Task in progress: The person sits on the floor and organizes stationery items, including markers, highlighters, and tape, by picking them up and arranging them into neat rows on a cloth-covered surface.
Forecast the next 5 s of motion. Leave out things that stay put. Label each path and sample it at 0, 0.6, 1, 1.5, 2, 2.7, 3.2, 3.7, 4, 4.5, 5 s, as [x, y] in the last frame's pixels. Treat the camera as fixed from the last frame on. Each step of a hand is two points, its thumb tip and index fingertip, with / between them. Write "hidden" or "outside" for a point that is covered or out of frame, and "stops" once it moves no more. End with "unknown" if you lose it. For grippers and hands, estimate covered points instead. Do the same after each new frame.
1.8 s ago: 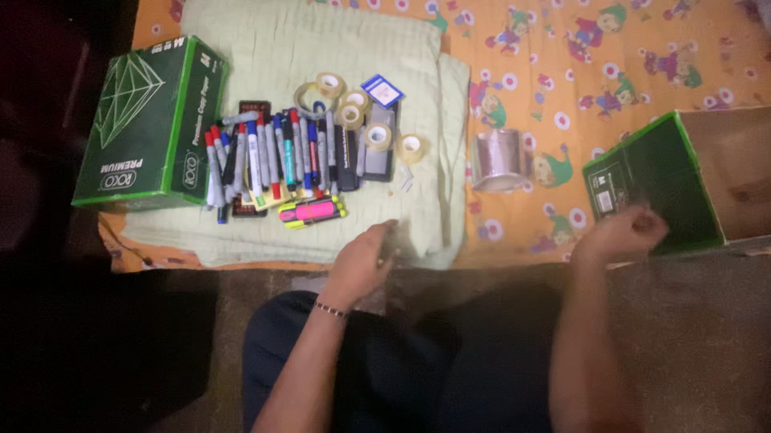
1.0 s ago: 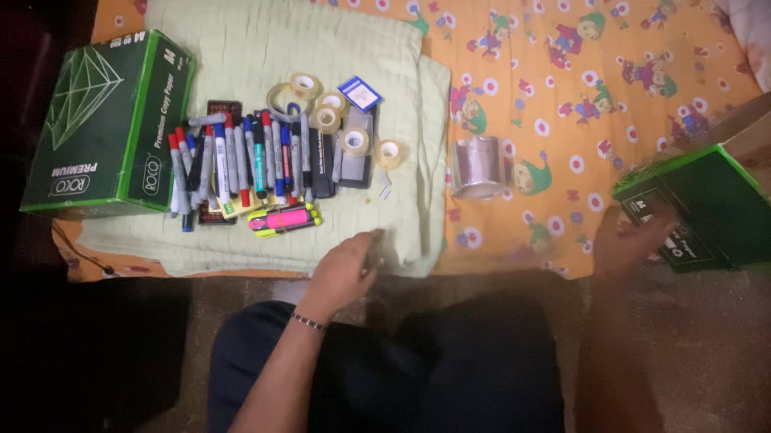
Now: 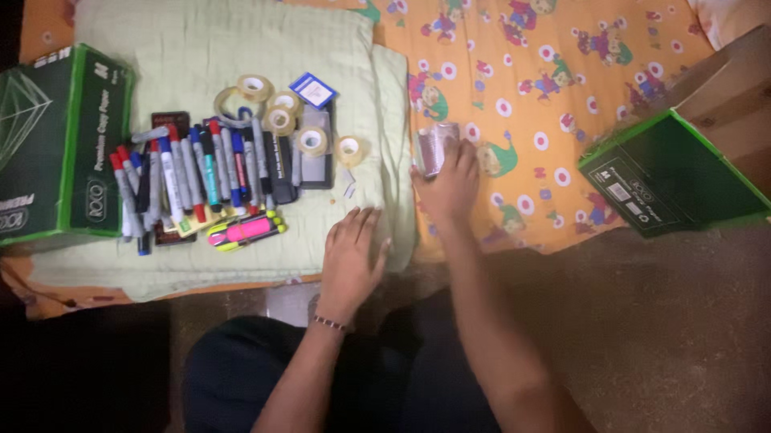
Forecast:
large silver tape roll: [438, 147] [487, 144] [506, 136] [480, 46] [459, 53] [454, 42] stops
teal marker with black cap: [210, 172] [210, 172] [210, 172] [210, 172] [210, 172] [210, 172] [201, 168] [264, 174] [410, 181] [411, 207] hidden
left hand: [387, 242]/[376, 208] [387, 248]/[377, 214] [390, 251]/[383, 218] [382, 245]/[374, 213] [379, 242]/[371, 211] [219, 243]/[201, 230] [218, 232]/[194, 228] [229, 228]/[201, 222] [313, 245]/[293, 223] [346, 266]/[333, 234] [315, 255]/[296, 230]
right hand: [413, 171]/[453, 137] [489, 146]/[527, 146] [501, 139]/[535, 149] [471, 50]/[507, 60] [444, 79]/[492, 67] [214, 222]/[228, 212] [205, 191]/[218, 167] [261, 175]/[270, 154] [407, 193]/[419, 180] [413, 212]/[417, 202] [365, 186]/[369, 174]

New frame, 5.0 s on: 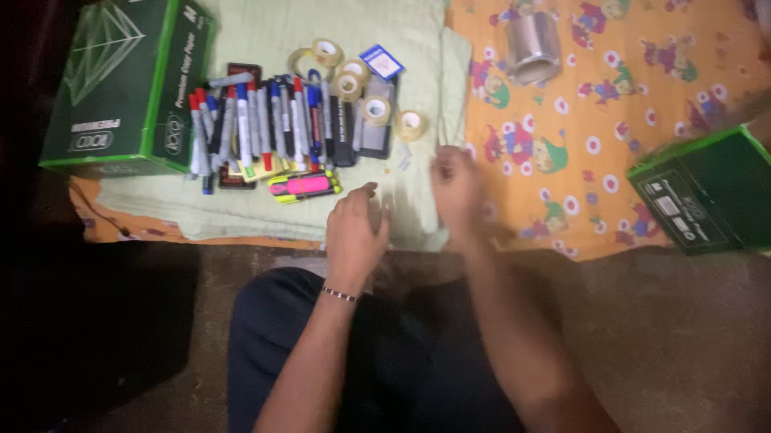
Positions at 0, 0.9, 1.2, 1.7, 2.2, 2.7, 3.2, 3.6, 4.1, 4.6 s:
gray marker with black cap: hidden [375, 151] [476, 162] [467, 186] stops
gray marker with black cap: [326, 121] [326, 121] [326, 121] [326, 121] [326, 121] [326, 121] [326, 121] [326, 121] [329, 127] [390, 156]
left hand: [385, 212]/[373, 186] [372, 198]/[357, 176] [383, 208]/[371, 183] [392, 218]/[381, 189] [397, 219]/[385, 192] [397, 220]/[389, 194] [379, 208]/[365, 186] [336, 185]/[313, 161] [340, 178]/[322, 158] [350, 182]/[333, 157]
right hand: [434, 162]/[440, 152] [392, 178]/[395, 170] [476, 192]/[480, 187] [466, 206]/[471, 203] [455, 228]/[463, 187] [461, 225]/[467, 206] [444, 196]/[459, 172] [341, 148]/[347, 142] [327, 137]/[334, 145] [404, 165]/[406, 156]

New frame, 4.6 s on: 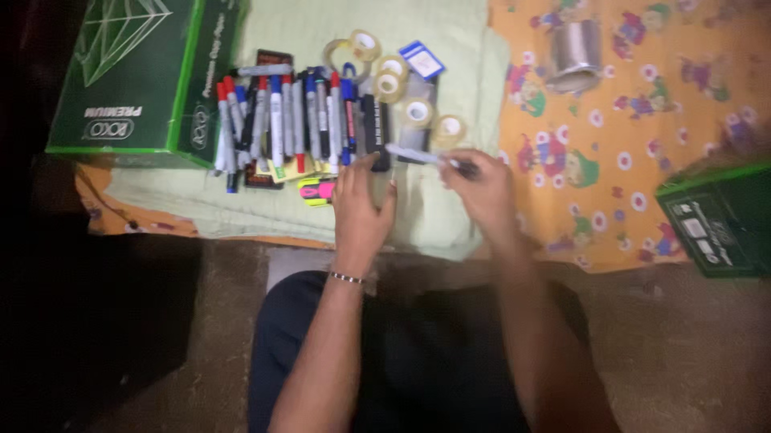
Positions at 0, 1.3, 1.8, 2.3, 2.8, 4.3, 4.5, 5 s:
gray marker with black cap: [431, 159] [510, 194] [522, 199] stops
gray labeled marker with black cap: hidden hidden hidden hidden hidden [456, 181] [481, 213] [527, 175]
left hand: [391, 186]/[374, 157] [437, 228]/[432, 196] [385, 199]/[359, 170] [360, 179]/[336, 163] [356, 172]/[339, 160] [444, 220]/[423, 177] [470, 228]/[467, 204] [489, 263]/[492, 219]
right hand: [445, 169]/[446, 159] [512, 194]/[513, 183] [404, 202]/[404, 189] [355, 160]/[363, 148] [352, 159]/[361, 136] [511, 172]/[509, 166] [527, 191]/[521, 186] [512, 206]/[516, 192]

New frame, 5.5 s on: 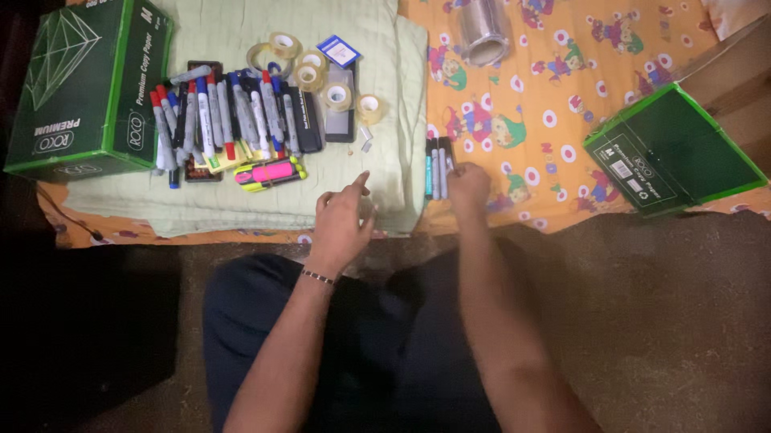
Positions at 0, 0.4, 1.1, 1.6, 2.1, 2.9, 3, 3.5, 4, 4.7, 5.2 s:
white marker with black cap: [258, 114] [258, 114] [258, 114] [263, 114] [263, 110] [460, 164] stops
left hand: [374, 211]/[366, 172] [372, 208]/[361, 171] [295, 198]/[261, 176] [290, 196]/[257, 177] [295, 183]/[267, 164] [351, 215]/[334, 178] [351, 221]/[332, 183] [344, 222]/[324, 189] [298, 206]/[268, 187] [329, 192]/[320, 188] [334, 192]/[325, 190]
right hand: [454, 173]/[454, 170] [450, 173]/[452, 173] [307, 164]/[310, 155] [271, 148]/[279, 139] [295, 140]/[300, 129] [472, 189]/[476, 185] [466, 192]/[474, 184] [454, 184]/[470, 168] [327, 191]/[329, 182] [188, 175]/[179, 154] [205, 159]/[197, 146]

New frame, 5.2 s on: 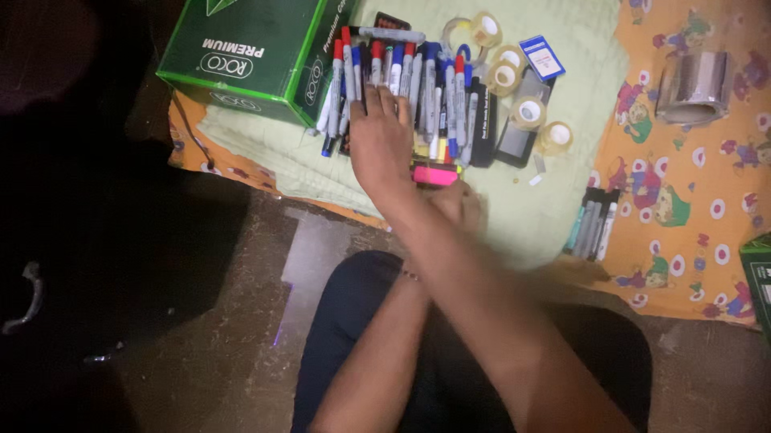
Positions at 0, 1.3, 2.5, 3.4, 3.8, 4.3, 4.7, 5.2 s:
black marker with reddish label: hidden [482, 155] [590, 225] [614, 234] stops
left hand: [471, 211]/[457, 202] [485, 211]/[478, 200] [491, 247]/[490, 230] [475, 204]/[465, 201] [450, 186]/[439, 183] [353, 181]/[371, 176] [362, 179]/[374, 174] [346, 165]/[352, 166]
right hand: [363, 127]/[360, 109] [488, 158]/[501, 137] [596, 215]/[595, 216] [480, 173]/[482, 167] [439, 145]/[444, 135] [362, 156]/[357, 131] [365, 130]/[371, 105] [378, 112]/[381, 101]

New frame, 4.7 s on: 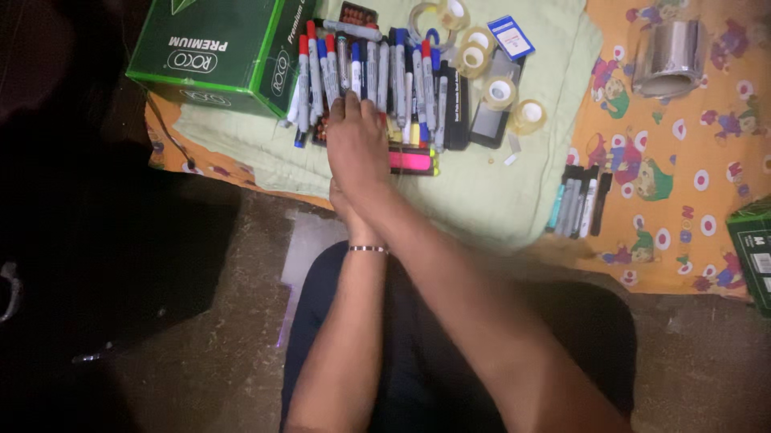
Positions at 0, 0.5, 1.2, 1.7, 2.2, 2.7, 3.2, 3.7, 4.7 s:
teal and black marker: [343, 66] [347, 74] [579, 215] [616, 194] [593, 193] [609, 192] [604, 209] stops
gray marker with dark cap: [352, 30] [352, 30] [352, 30] [352, 30] [352, 30] [352, 30] [352, 30] [352, 46] [571, 186]
left hand: [345, 173]/[357, 167] [325, 160]/[332, 161] [438, 166]/[431, 161] [462, 204]/[453, 187] [463, 211]/[457, 193] [466, 208]/[460, 190] [429, 172]/[415, 165] [408, 156]/[391, 145] [449, 187]/[441, 168]
right hand: [339, 123]/[343, 98] [351, 104]/[354, 93] [607, 185]/[589, 187] [606, 201]/[618, 190] [590, 199]/[593, 194] [599, 191]/[606, 185] [498, 163]/[502, 155] [373, 64]/[378, 39] [556, 217]/[566, 218]

